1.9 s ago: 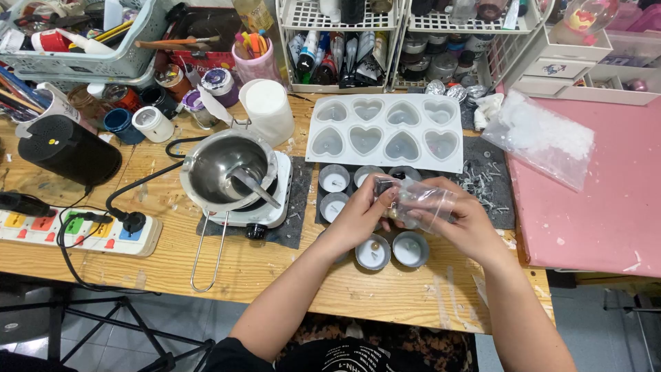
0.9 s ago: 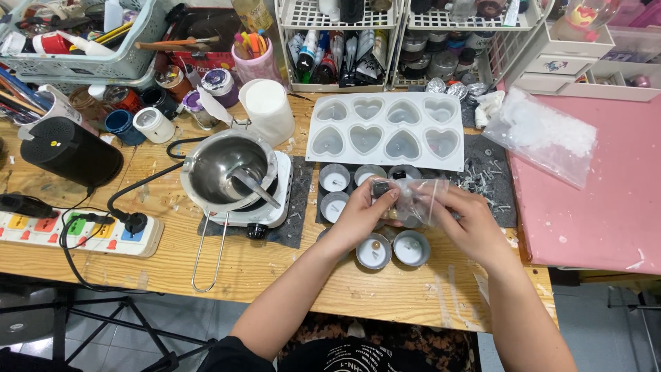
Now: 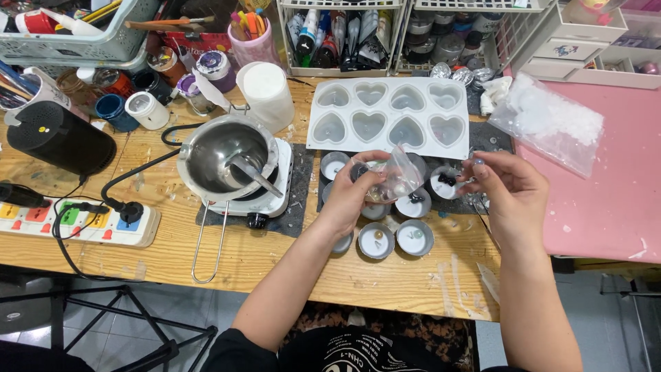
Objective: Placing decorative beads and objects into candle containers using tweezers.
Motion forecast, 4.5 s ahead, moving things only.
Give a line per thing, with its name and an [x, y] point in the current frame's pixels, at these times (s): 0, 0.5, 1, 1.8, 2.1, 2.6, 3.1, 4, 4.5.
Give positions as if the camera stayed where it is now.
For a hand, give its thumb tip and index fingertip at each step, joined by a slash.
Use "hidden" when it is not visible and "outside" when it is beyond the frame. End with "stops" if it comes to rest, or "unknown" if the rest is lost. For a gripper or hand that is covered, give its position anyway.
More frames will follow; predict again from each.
small clear zip bag of beads: [391, 176] [368, 215] [327, 249] [325, 243] [324, 244] [324, 243] [324, 243] [331, 236] [399, 189]
purple bead: [477, 162] [461, 163] [417, 161] hidden hidden hidden hidden [339, 164] [339, 164]
left hand: [383, 174]/[386, 159] [382, 197]/[383, 196] [337, 226]/[336, 234] [333, 217]/[334, 225] [332, 215]/[333, 225] [331, 213]/[332, 226] [332, 213]/[332, 226] [332, 205]/[336, 216] [389, 163]/[396, 164]
right hand: [478, 168]/[478, 156] [462, 170]/[465, 158] [425, 172]/[422, 161] [344, 166]/[341, 162] [342, 163]/[342, 161] [345, 162]/[343, 161] [345, 162]/[343, 161] [381, 148]/[374, 143] [428, 197]/[430, 185]

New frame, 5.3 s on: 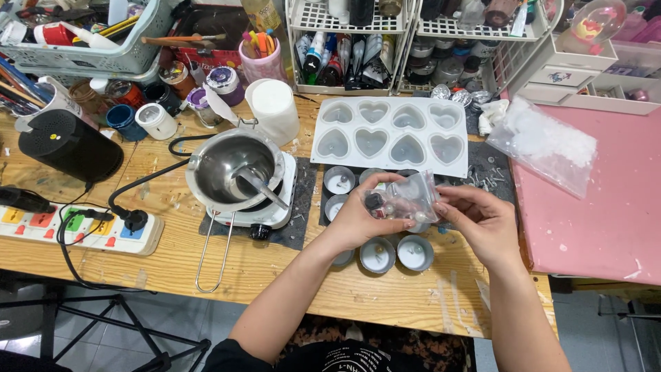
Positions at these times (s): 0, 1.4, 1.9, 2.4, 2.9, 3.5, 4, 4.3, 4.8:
small clear zip bag of beads: [405, 200] [404, 203] [404, 205] [403, 210] [367, 180] [352, 174] [347, 173] stops
left hand: [409, 228]/[403, 183] [412, 228]/[405, 202] [412, 225]/[407, 213] [409, 223]/[411, 213] [375, 186]/[369, 181] [360, 169]/[356, 169] [355, 165]/[351, 171] stops
right hand: [440, 209]/[440, 191] [433, 213]/[433, 194] [441, 217]/[427, 207] [433, 226]/[425, 217] [442, 209]/[442, 192] [361, 215]/[357, 204] [356, 204]/[359, 194] stops

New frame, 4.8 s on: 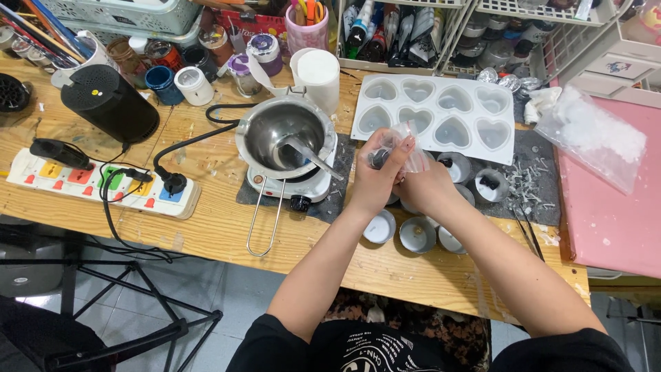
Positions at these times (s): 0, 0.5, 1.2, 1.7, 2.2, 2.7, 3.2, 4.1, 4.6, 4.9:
small clear zip bag of beads: [400, 150] [412, 158] [455, 239] [446, 230] [442, 240] [442, 251] [439, 251] [444, 263] [445, 264] [449, 258]
left hand: [410, 144]/[405, 150] [416, 153]/[416, 158] [460, 251]/[464, 238] [443, 227]/[443, 222] [426, 224]/[431, 233] [422, 221]/[422, 238] [423, 221]/[420, 227] [430, 249]/[424, 243] [430, 258]/[420, 237] [443, 262]/[434, 234]
right hand: [394, 184]/[399, 172] [473, 177]/[468, 162] [483, 266]/[497, 235] [477, 247]/[465, 235] [460, 255]/[446, 242] [439, 262]/[432, 243] [433, 261]/[429, 245] [437, 269]/[430, 253] [441, 272]/[431, 252] [455, 271]/[445, 251]

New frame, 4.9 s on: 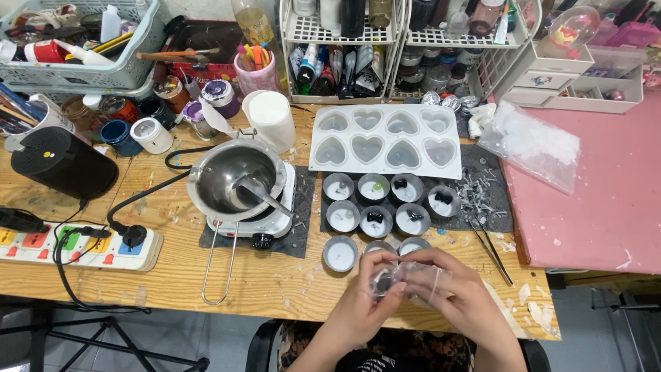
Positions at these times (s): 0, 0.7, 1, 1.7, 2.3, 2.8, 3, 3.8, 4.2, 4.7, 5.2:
small clear zip bag of beads: [408, 281] [423, 274] [428, 262] [431, 261] [383, 250] [322, 266] stops
gray bead: hidden hidden hidden hidden [443, 252] [368, 245] [350, 248] hidden hidden hidden [348, 248]
left hand: [402, 287]/[393, 258] [396, 252]/[399, 249] [408, 249]/[402, 241] [410, 262]/[416, 250] [377, 246]/[380, 228] [311, 243]/[321, 254] [300, 246]/[312, 256] [302, 247]/[317, 258] stops
right hand: [415, 293]/[403, 276] [421, 286]/[409, 268] [424, 272]/[413, 255] [437, 270]/[426, 255] [449, 262]/[452, 250] [374, 252]/[370, 242] [355, 255]/[351, 246] [351, 252]/[351, 249] [353, 251]/[352, 247] [352, 249]/[355, 247] [373, 239]/[375, 233]

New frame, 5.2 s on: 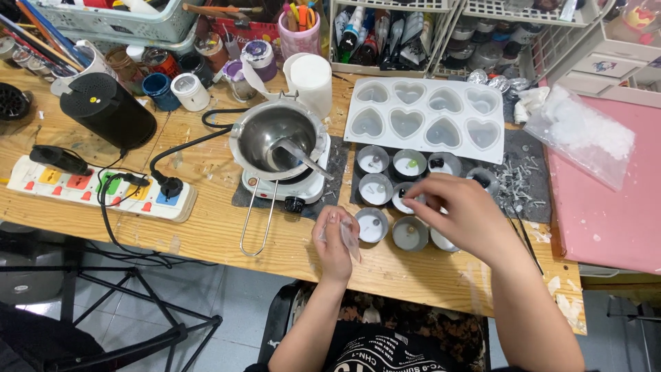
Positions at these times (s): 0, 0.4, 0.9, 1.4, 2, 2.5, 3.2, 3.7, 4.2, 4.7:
small clear zip bag of beads: [347, 238] [421, 235] [460, 253] [481, 190] [475, 178] [480, 171] [468, 176] [465, 177] stops
yellow bead: hidden hidden hidden hidden hidden [460, 163] [452, 170] [457, 170] [459, 175] [472, 171]
left hand: [332, 214]/[347, 222] [410, 221]/[412, 210] [462, 257]/[468, 248] [476, 178]/[467, 188] [447, 195]/[479, 182] [448, 163]/[449, 140] [444, 171]/[446, 157] [446, 173]/[441, 156] [450, 176]/[445, 157] [455, 178]/[460, 164]
right hand: [408, 210]/[409, 204] [437, 265]/[447, 237] [509, 249]/[518, 241] [520, 197]/[515, 185] [499, 177]/[490, 173] [497, 181]/[492, 170] [493, 176]/[486, 167] [486, 185]/[479, 170] [474, 190]/[467, 179] [475, 187]/[470, 176]

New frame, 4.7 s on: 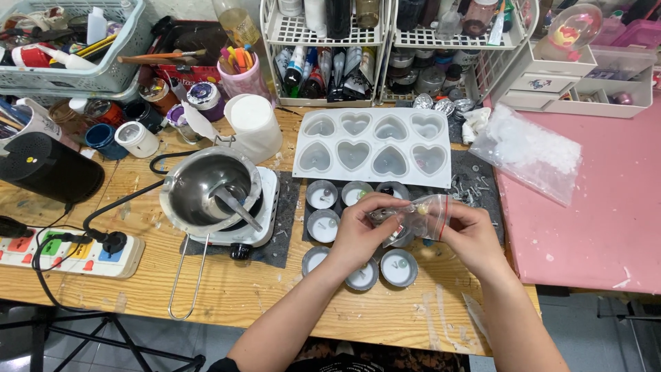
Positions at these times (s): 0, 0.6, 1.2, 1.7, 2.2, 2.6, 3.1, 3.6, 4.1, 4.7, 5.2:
small clear zip bag of beads: [412, 220] [412, 220] [416, 215] [420, 216] [401, 211] [372, 246] [395, 278] [391, 307] [392, 334] [393, 334] [391, 329]
yellow bead: [421, 209] [420, 208] [428, 200] [430, 205] [444, 199] [464, 182] [450, 186] [470, 177] [440, 197] [410, 217] [447, 151]
left hand: [402, 220]/[406, 204] [399, 212]/[401, 201] [393, 217]/[401, 188] [406, 222]/[407, 196] [379, 207]/[382, 197] [384, 208]/[378, 217] [423, 250]/[409, 255] [431, 295]/[407, 301] [439, 328]/[405, 330] stops
right hand: [429, 223]/[423, 211] [426, 220]/[425, 207] [434, 213]/[432, 198] [433, 217]/[434, 203] [443, 213]/[442, 198] [467, 191]/[465, 175] [453, 195]/[454, 180] [472, 184]/[474, 169] [448, 202]/[447, 186] [417, 224]/[411, 213] [452, 156]/[453, 147]

